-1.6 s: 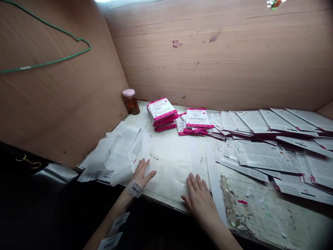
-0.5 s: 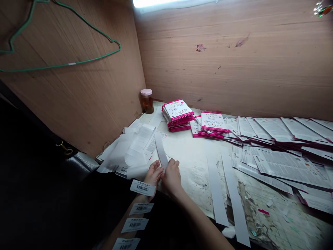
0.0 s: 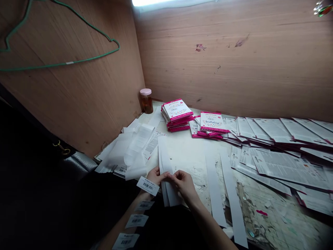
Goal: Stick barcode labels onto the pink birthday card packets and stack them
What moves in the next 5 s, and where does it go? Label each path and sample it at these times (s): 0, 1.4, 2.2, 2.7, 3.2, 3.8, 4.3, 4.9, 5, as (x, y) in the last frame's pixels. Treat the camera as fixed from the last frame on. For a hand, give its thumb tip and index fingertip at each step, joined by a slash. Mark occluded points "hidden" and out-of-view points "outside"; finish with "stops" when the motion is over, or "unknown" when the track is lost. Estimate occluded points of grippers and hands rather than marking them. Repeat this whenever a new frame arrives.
bunch of white paper strips: (166, 170) (167, 170) (169, 170) (165, 168) (155, 164) (151, 152) (190, 148) stops
white paper strip: hidden (180, 174) (183, 176) (188, 172) (199, 171) stops
white paper strip: hidden hidden hidden hidden (175, 174) (218, 171) stops
bundle of pink birthday card packets: (281, 166) (281, 166) (281, 166) (281, 166) (281, 166) (281, 166) (280, 164) outside (331, 181)
white barcode label: (148, 185) (149, 181) (150, 182) (144, 178) (139, 170) (136, 166) (157, 173) (200, 189) (204, 189)
white barcode label: (144, 206) (145, 200) (146, 201) (140, 197) (136, 187) (132, 181) hidden hidden hidden
left hand: (171, 172)/(168, 167) (174, 170)/(170, 167) (174, 171)/(168, 164) (167, 167)/(161, 161) (161, 158)/(155, 153) (157, 155)/(153, 147) (193, 165)/(188, 157) (241, 192)/(231, 176) (246, 192)/(230, 171)
right hand: (168, 174)/(175, 181) (182, 172)/(184, 168) (182, 172)/(186, 170) (188, 171)/(191, 168) (172, 167)/(175, 172) (184, 184)/(187, 172) (294, 191)/(295, 174) outside/(331, 193) outside/(314, 194)

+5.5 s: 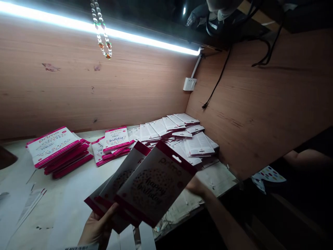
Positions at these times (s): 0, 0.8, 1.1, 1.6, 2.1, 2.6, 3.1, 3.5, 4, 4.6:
bundle of pink birthday card packets: (146, 186) (131, 188) (150, 202) (166, 190) (156, 192) (144, 197) (143, 202) (156, 202) (159, 209) (157, 208)
left hand: (120, 201)/(113, 197) (120, 203)/(116, 196) (129, 210)/(132, 201) (132, 200)/(136, 191) (142, 204)/(140, 192) (130, 202)/(127, 192) (127, 208)/(128, 200) (132, 205)/(130, 196) (138, 217)/(137, 200) (134, 220)/(126, 199)
right hand: (175, 176)/(170, 164) (185, 227)/(195, 227) (186, 178)/(184, 183) (199, 178)/(199, 179) (186, 177)/(180, 181) (196, 153)/(195, 147) (210, 154)/(207, 148) (177, 201)/(179, 185) (174, 204)/(173, 197) (176, 204)/(174, 198)

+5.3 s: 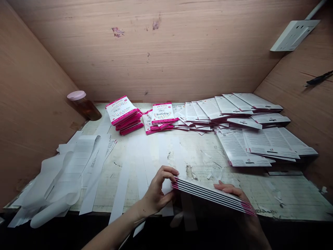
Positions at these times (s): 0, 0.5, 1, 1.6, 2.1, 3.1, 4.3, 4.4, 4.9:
white paper strip: (187, 207) (187, 207) (187, 207) (187, 207) (177, 144) (187, 200) (186, 172) (186, 173) (183, 170)
bundle of pink birthday card packets: (209, 196) (212, 198) (204, 177) (180, 169) (180, 169) (182, 172) (180, 172) (180, 173) (183, 173)
pink birthday card packet: hidden (260, 153) (224, 168) stops
left hand: (177, 190)/(176, 183) (176, 188)/(177, 175) (177, 178)/(177, 168) (172, 188)/(177, 174) (175, 183)/(175, 166) (177, 190)/(182, 162) (182, 181)/(183, 157) (182, 178)/(183, 157) (180, 176)/(182, 156)
right hand: (233, 205)/(225, 190) (275, 174)/(278, 168) (212, 179)/(216, 167) (191, 158)/(191, 153) (176, 141)/(177, 140) (187, 209)/(181, 193) (182, 165)/(184, 167) (182, 164)/(185, 166) (170, 204)/(165, 199)

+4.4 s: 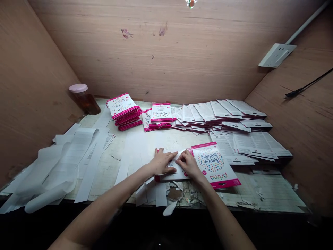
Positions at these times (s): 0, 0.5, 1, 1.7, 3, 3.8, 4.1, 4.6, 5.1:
bundle of pink birthday card packets: (176, 166) (178, 165) (178, 165) (177, 164) (154, 111) (152, 114) stops
pink birthday card packet: (214, 165) (214, 165) (214, 165) (214, 165) (213, 165) (203, 169) (191, 163) (187, 161) (190, 159)
bundle of pink birthday card packets: hidden hidden hidden hidden (259, 144) (259, 144) (259, 144) (252, 145) (250, 136)
white barcode label: hidden (162, 185) (178, 159) (180, 156) hidden hidden hidden hidden hidden
left hand: (176, 172)/(178, 153) (175, 171)/(178, 152) (175, 172)/(178, 150) (175, 172)/(177, 150) (157, 117)/(153, 112) (186, 160)/(185, 147) (184, 161)/(181, 154) (178, 164)/(173, 152) (178, 163)/(178, 153)
right hand: (177, 160)/(180, 162) (165, 192)/(161, 187) (178, 160)/(181, 161) (179, 160)/(179, 154) (198, 187)/(197, 179) (227, 183)/(221, 173) (233, 172)/(230, 155) (236, 161)/(237, 146) (279, 154)/(267, 143)

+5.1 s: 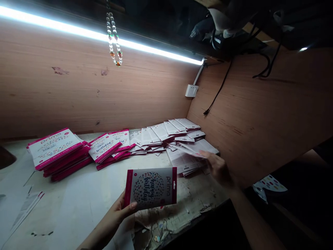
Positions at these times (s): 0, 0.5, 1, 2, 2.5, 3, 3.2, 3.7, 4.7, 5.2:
white paper strip: outside outside outside outside outside outside outside outside (96, 184) (106, 224)
bundle of pink birthday card packets: (188, 150) (165, 206) (165, 202) (165, 198) (107, 203) (103, 207) (103, 205) (105, 212) (108, 212) (108, 216)
left hand: (136, 200)/(138, 185) (147, 207)/(148, 195) (150, 207)/(148, 196) (149, 199)/(149, 195) (97, 212)/(88, 194) (85, 229)/(86, 212) (94, 226)/(87, 202) (112, 242)/(110, 214) (112, 243)/(117, 207) (113, 242)/(114, 203)
right hand: (207, 158)/(199, 152) (193, 220)/(183, 194) (187, 211)/(182, 194) (180, 205)/(181, 196) (127, 190)/(131, 180) (133, 198)/(133, 187) (128, 195)/(130, 186) (126, 202)/(129, 192) (113, 180)/(112, 181) (123, 211)/(113, 210)

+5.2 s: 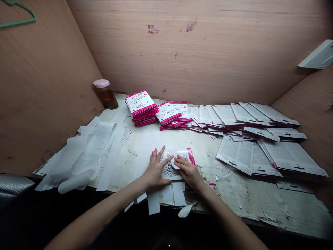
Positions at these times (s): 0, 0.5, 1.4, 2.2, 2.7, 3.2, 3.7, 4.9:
white paper strip: (177, 170) (177, 188) (177, 169) (175, 167) (175, 166) (176, 169) (176, 167) hidden
bundle of pink birthday card packets: (174, 165) (176, 164) (174, 164) (176, 165) (175, 165) (174, 165) (174, 164) (175, 110)
white barcode label: (142, 197) (141, 197) (143, 193) (143, 190) (145, 199) (177, 162) (176, 160) hidden
left hand: (170, 182)/(173, 158) (169, 183)/(174, 163) (173, 184)/(175, 157) (171, 181)/(174, 169) (171, 182)/(174, 168) (171, 182)/(172, 172) (171, 181)/(173, 171) (166, 110)/(165, 107)
right hand: (179, 167)/(172, 163) (181, 200)/(179, 200) (175, 164)/(176, 166) (177, 162)/(175, 163) (150, 205)/(146, 209) (178, 160)/(181, 161) (174, 158)/(175, 156) (197, 172)/(202, 160)

